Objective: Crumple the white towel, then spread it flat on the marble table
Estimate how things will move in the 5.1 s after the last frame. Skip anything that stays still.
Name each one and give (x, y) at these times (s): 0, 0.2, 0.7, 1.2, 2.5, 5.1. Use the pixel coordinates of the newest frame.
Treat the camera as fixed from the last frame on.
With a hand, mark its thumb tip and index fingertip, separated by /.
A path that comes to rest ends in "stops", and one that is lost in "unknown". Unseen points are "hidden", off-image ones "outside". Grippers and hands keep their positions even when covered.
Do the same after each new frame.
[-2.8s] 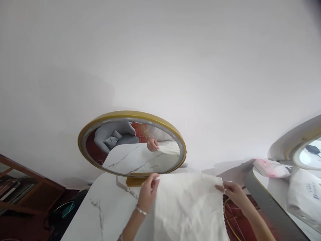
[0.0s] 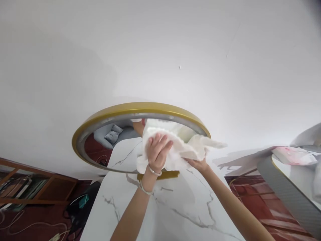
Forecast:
white towel: (176, 149) (181, 126) (162, 163) (162, 171) (153, 175) (111, 153)
left hand: (165, 146)/(170, 141) (171, 122)/(176, 115) (148, 164)/(152, 163) (145, 171)/(150, 170) (140, 179)/(140, 174) unknown

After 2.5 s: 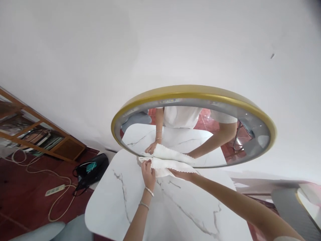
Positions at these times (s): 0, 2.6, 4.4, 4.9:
white towel: (165, 167) (140, 134) (194, 173) (219, 131)
right hand: (172, 168)/(165, 171) (149, 145)/(137, 137) unknown

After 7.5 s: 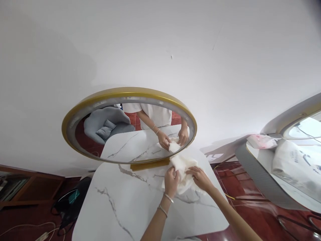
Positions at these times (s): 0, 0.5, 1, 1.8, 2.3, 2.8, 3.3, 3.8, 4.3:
white towel: (184, 173) (183, 191) (184, 192) (175, 208) (190, 200) (222, 214) (207, 221) (190, 204) (193, 199)
left hand: (176, 170)/(179, 170) (168, 173)/(168, 176) (168, 178)/(167, 178) (149, 194)/(149, 197) (153, 185)/(151, 185) (167, 211)/(160, 210) (168, 180)/(168, 171) (167, 180)/(167, 175) (176, 172)/(174, 162)
right hand: (196, 176)/(186, 174) (198, 172)/(198, 171) (191, 170)/(193, 170) (195, 179)/(201, 187) (228, 179)/(223, 179) (269, 198)/(268, 198) (223, 169)/(222, 157) (198, 178)/(194, 171) (199, 172)/(192, 166)

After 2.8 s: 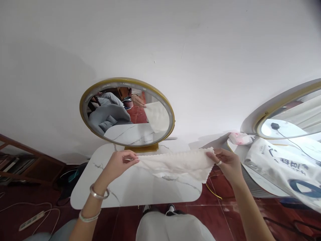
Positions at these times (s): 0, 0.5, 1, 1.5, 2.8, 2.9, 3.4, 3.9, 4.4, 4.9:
white towel: (177, 165) (175, 185) (169, 183) (172, 178) (169, 164) (169, 164) (177, 163) (178, 173) (179, 170) (178, 165)
left hand: (140, 160)/(137, 163) (150, 155)/(151, 150) (153, 163)/(154, 160) (161, 157)/(161, 150) (161, 144)/(159, 144) (162, 144)/(160, 144) (171, 147)/(168, 141) (169, 159)/(166, 151) (172, 156)/(176, 149) (179, 172)/(178, 161)
right hand: (208, 155)/(211, 158) (193, 148)/(195, 142) (180, 164)/(177, 159) (181, 159)/(177, 154) (162, 147)/(163, 143) (164, 147)/(164, 142) (180, 153)/(180, 146) (180, 163)/(179, 155) (183, 161)/(182, 153) (181, 165)/(181, 155)

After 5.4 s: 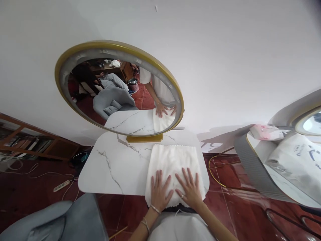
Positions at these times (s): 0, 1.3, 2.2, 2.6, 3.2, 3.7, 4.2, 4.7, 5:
white towel: (174, 174) (146, 168) (144, 168) (125, 171) (138, 175) (133, 170) (120, 164) (116, 155) (116, 155)
left hand: (171, 189)/(170, 176) (141, 148)/(141, 140) (146, 151)/(146, 142) (126, 156)/(127, 148) (137, 192)/(137, 176) (130, 166)/(130, 157) (121, 147)/(121, 141) (119, 139)/(120, 133) (116, 139)/(117, 133)
right hand: (177, 188)/(175, 175) (150, 148)/(151, 140) (151, 148)/(154, 139) (130, 155)/(131, 147) (143, 186)/(143, 173) (138, 162)/(138, 153) (122, 153)/(123, 144) (121, 141)/(124, 135) (123, 141)/(127, 135)

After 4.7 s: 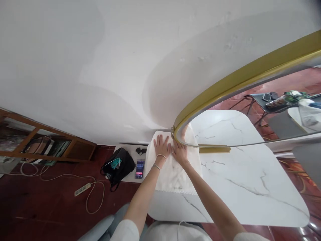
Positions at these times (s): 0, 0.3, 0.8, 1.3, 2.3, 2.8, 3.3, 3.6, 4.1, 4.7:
white towel: (172, 165) (172, 165) (165, 173) (170, 193) (165, 188) (202, 186) (211, 188) (199, 186) (251, 193) (261, 192)
left hand: (169, 144)/(168, 137) (166, 145)/(164, 138) (156, 157)/(153, 149) (161, 203)/(159, 188) (159, 193)/(158, 181) (196, 174)/(196, 164) (207, 174)/(207, 163) (195, 170)/(190, 157) (248, 182)/(241, 165) (259, 185)/(256, 170)
right hand: (174, 147)/(175, 140) (175, 147)/(177, 140) (163, 152)/(162, 144) (165, 200)/(161, 185) (167, 223)/(162, 195) (200, 206)/(201, 186) (207, 207)/(209, 188) (202, 201)/(199, 187) (261, 199)/(261, 186) (273, 187)/(275, 177)

